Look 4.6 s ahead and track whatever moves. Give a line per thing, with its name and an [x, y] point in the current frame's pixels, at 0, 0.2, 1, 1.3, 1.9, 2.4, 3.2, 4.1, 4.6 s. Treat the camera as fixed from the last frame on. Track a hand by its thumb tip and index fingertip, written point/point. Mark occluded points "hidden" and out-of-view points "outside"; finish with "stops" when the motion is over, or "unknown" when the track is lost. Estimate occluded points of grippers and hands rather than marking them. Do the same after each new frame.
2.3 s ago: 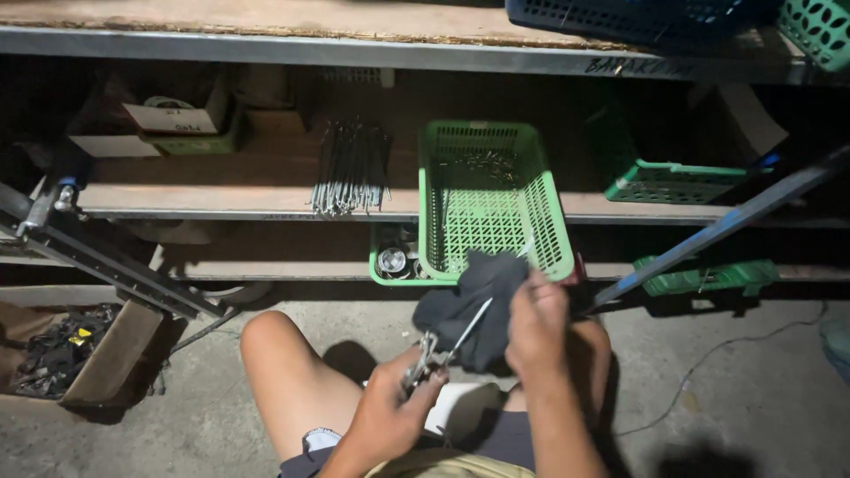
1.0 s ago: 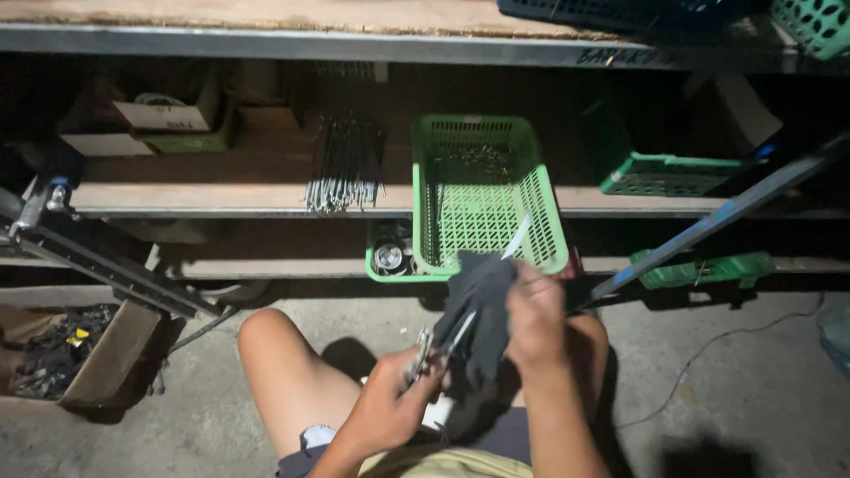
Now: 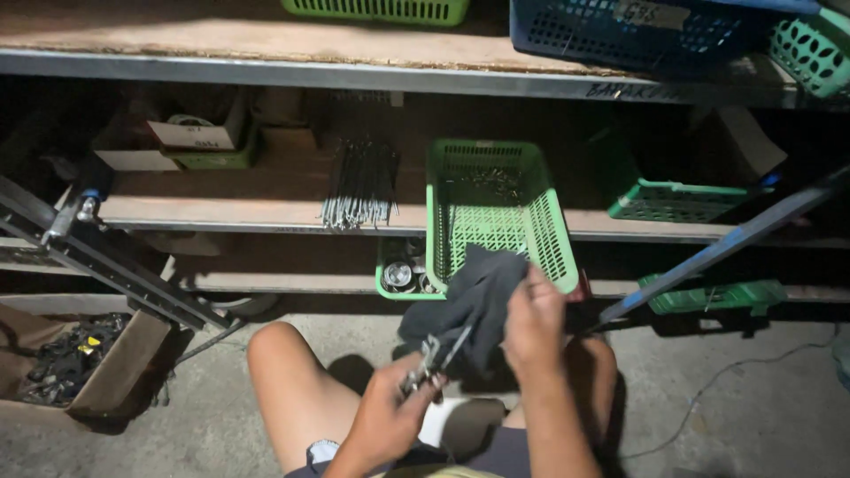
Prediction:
dark gray cloth: [475, 305] [443, 330] [477, 327] [481, 329] [481, 331] [482, 323] [490, 317] [477, 310] [449, 357]
bunch of metal spokes: [422, 365] [426, 347] [437, 355] [421, 356] [424, 365] [407, 369] [434, 240] [422, 228] [407, 257]
metal spoke: [471, 325] [466, 276] [499, 281] [483, 313] [485, 311] [474, 323] [449, 208] [447, 224] [446, 235]
left hand: [441, 379]/[435, 392] [442, 361]/[443, 365] [449, 366]/[454, 378] [446, 365]/[456, 354] [443, 376]/[420, 388] [431, 380]/[426, 417] [441, 256]/[430, 256] [446, 221]/[446, 229] [409, 229]/[430, 231]
right hand: [505, 276]/[500, 261] [455, 326]/[440, 336] [506, 303]/[499, 321] [518, 292]/[505, 284] [513, 303]/[497, 300] [517, 267]/[507, 278] [529, 263]/[517, 255] [521, 256]/[511, 251] [485, 322]/[471, 323]

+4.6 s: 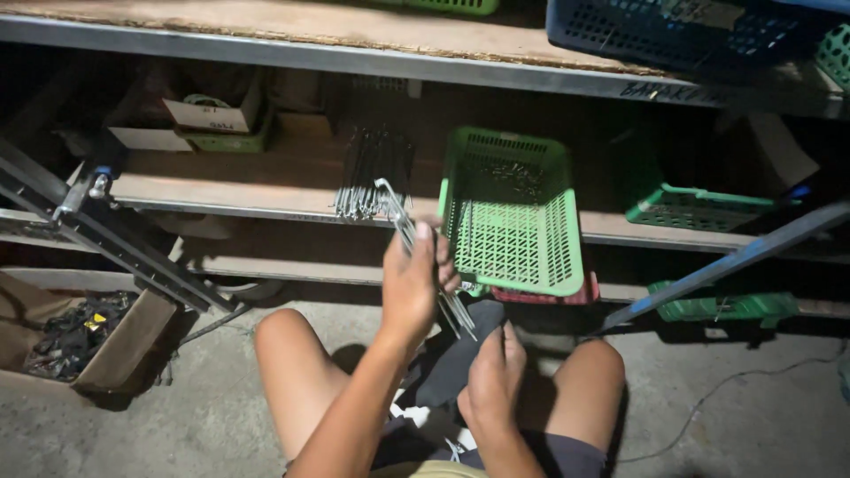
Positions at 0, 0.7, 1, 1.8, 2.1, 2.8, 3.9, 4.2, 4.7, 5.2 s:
dark gray cloth: [454, 356] [492, 323] [497, 318] [488, 323] [466, 328] [460, 329] [482, 327] [490, 309] [497, 315] [471, 332]
bunch of metal spokes: [418, 252] [445, 314] [435, 323] [416, 319] [431, 318] [445, 335] [443, 364] [422, 372] [433, 380] [446, 358]
metal spoke: hidden hidden [474, 319] [484, 250] [508, 246] [510, 263] [504, 280] [502, 303] [509, 308] [501, 269]
left hand: [422, 224]/[443, 227] [474, 314]/[474, 348] [459, 310]/[456, 351] [445, 322]/[423, 351] [462, 318]/[457, 330] [445, 352]/[448, 350] [446, 363]/[453, 366] [445, 377]/[437, 401] [454, 386]/[452, 410] [448, 358]/[445, 368]
right hand: [493, 322]/[479, 322] [504, 287]/[492, 274] [530, 272]/[518, 260] [527, 283]/[519, 277] [467, 310]/[455, 308] [470, 321]/[459, 319] [494, 290]/[484, 279] [540, 277]/[536, 279] [547, 283]/[556, 296] [484, 315]/[474, 329]

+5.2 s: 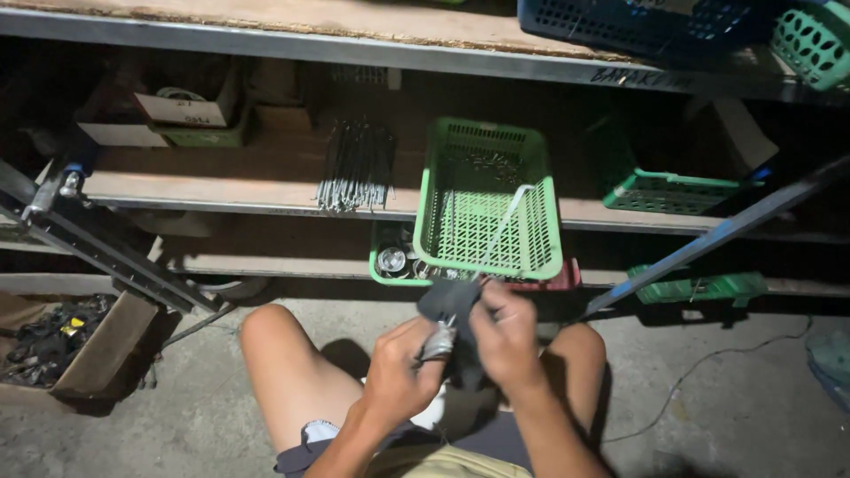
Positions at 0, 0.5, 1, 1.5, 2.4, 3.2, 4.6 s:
dark gray cloth: [458, 319] [451, 314] [484, 299] [499, 306] [436, 301] [475, 288] [504, 300]
bunch of metal spokes: [434, 345] [413, 339] [403, 355] [401, 346] [413, 335] [411, 349] [410, 337]
metal spoke: [486, 256] [480, 270] [487, 291] [490, 296] [479, 247] [482, 279] [491, 284]
left hand: [437, 346]/[434, 354] [444, 339]/[426, 365] [432, 352]/[437, 383] [426, 349]/[428, 369] [428, 338]/[430, 352] [427, 351]/[436, 364] [409, 352]/[420, 356]
right hand: [470, 302]/[461, 316] [473, 306]/[479, 321] [530, 249]/[514, 251] [535, 269]/[527, 255] [449, 312]/[444, 314] [514, 244]/[499, 233] [550, 247]/[544, 270]

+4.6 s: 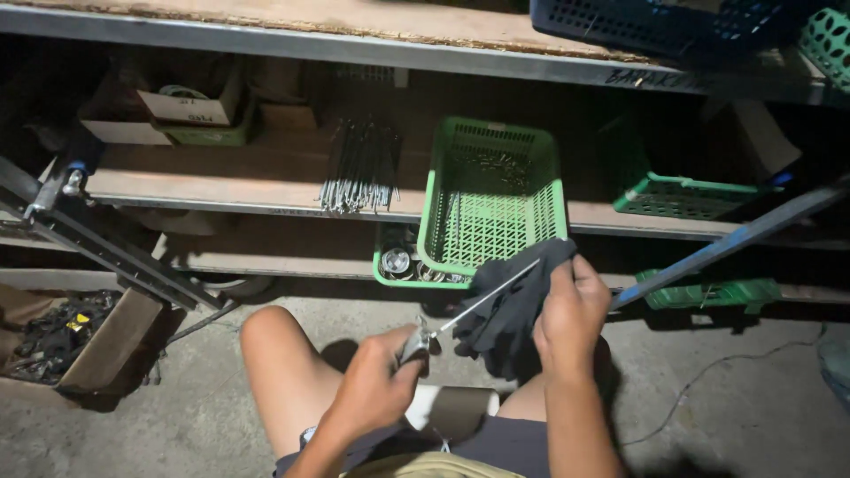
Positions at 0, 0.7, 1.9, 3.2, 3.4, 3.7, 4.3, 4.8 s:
dark gray cloth: [511, 308] [483, 339] [433, 374] [440, 332] [440, 339] [451, 336] [470, 315] [449, 328]
bunch of metal spokes: [414, 345] [414, 238] [415, 276] [420, 288] [424, 289] [423, 296] [414, 303] [407, 307]
metal spoke: [498, 292] [444, 205] hidden hidden hidden hidden hidden hidden
left hand: [413, 361]/[423, 365] [417, 245]/[420, 243] [425, 249]/[450, 242] [423, 296]/[426, 317] [431, 299]/[430, 321] [438, 293]/[444, 319] [436, 316]/[444, 326] [431, 325]/[426, 345]
right hand: [560, 255]/[553, 279] [523, 288]/[508, 304] [436, 336]/[451, 350] [448, 288]/[450, 300] [446, 292]/[450, 305] [465, 293]/[460, 301] [493, 264]/[489, 264] [453, 297]/[449, 302]

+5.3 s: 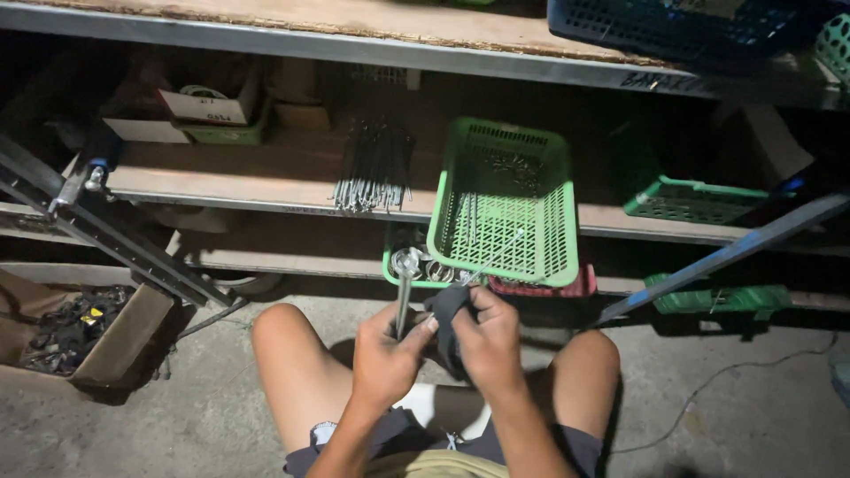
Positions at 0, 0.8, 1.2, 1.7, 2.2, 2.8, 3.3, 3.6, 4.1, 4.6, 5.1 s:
dark gray cloth: [449, 319] [481, 317] [452, 344] [467, 307] [479, 320] [481, 318] [471, 326] [469, 330] [487, 315] [477, 323] [471, 336]
bunch of metal spokes: [402, 305] [408, 328] [416, 314] [406, 318] [412, 329] [415, 331] [423, 326] [420, 323] [428, 338] stops
metal spoke: [475, 275] [473, 293] [464, 288] [458, 297] [474, 299] [476, 297] [476, 301] [476, 301] [485, 306] stops
left hand: [434, 322]/[428, 329] [431, 345]/[422, 366] [435, 329]/[441, 355] [429, 327]/[424, 342] [440, 346]/[431, 354] [439, 352]/[429, 363] [445, 343]/[442, 361] [444, 342]/[438, 355] [447, 354]/[441, 375] [450, 346]/[438, 359] [442, 350]/[431, 368]
right hand: [448, 306]/[439, 300] [509, 259]/[508, 255] [448, 315]/[444, 324] [481, 271]/[479, 269] [505, 262]/[506, 266] [506, 264]/[509, 267] [487, 290]/[481, 280] [480, 316]/[475, 291] [525, 257]/[520, 261] [504, 296]/[500, 279] [493, 311]/[490, 289]

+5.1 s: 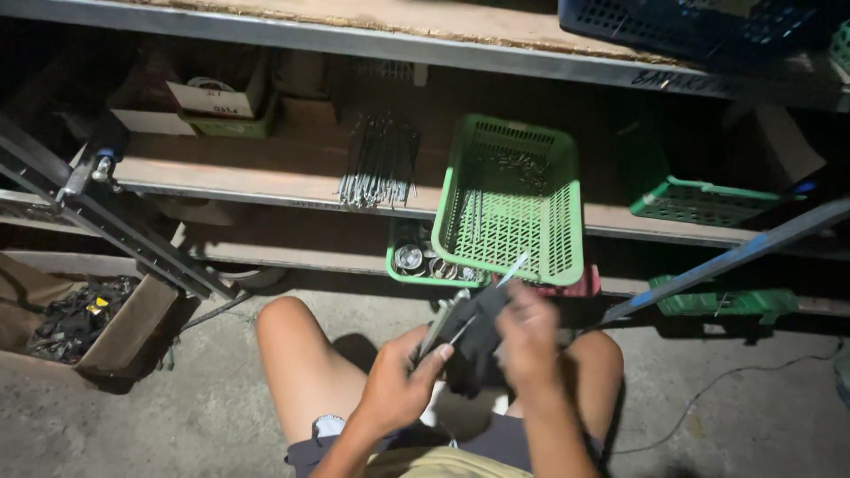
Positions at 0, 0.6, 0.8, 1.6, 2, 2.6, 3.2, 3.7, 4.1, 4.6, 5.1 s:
dark gray cloth: [474, 335] [490, 313] [494, 296] [494, 299] [481, 327] [469, 318] [468, 330] [498, 311] [471, 328] [465, 336] [490, 313]
bunch of metal spokes: [432, 335] [425, 288] [464, 220] [418, 209] [422, 226] [453, 311] [431, 300] [427, 321] [429, 305] [434, 321] [410, 332]
metal spoke: [487, 300] [461, 249] [475, 194] hidden hidden hidden hidden hidden hidden hidden hidden
metal spoke: hidden hidden hidden hidden hidden hidden hidden [488, 308] [501, 262] [503, 257] [484, 298]
left hand: [446, 347]/[434, 364] [437, 302]/[434, 303] [461, 250]/[450, 247] [434, 221]/[416, 230] [436, 231]/[432, 240] [461, 316]/[468, 328] [441, 312]/[450, 333] [451, 339]/[448, 342] [455, 322]/[451, 327] [449, 327]/[431, 352] [428, 347]/[412, 368]
right hand: [497, 310]/[495, 288] [539, 270]/[526, 274] [542, 233]/[535, 248] [535, 254]/[526, 243] [519, 276]/[508, 278] [479, 299]/[474, 307] [482, 290]/[472, 291] [541, 271]/[531, 269] [477, 299]/[465, 284] [471, 307]/[473, 315] [524, 268]/[517, 265]

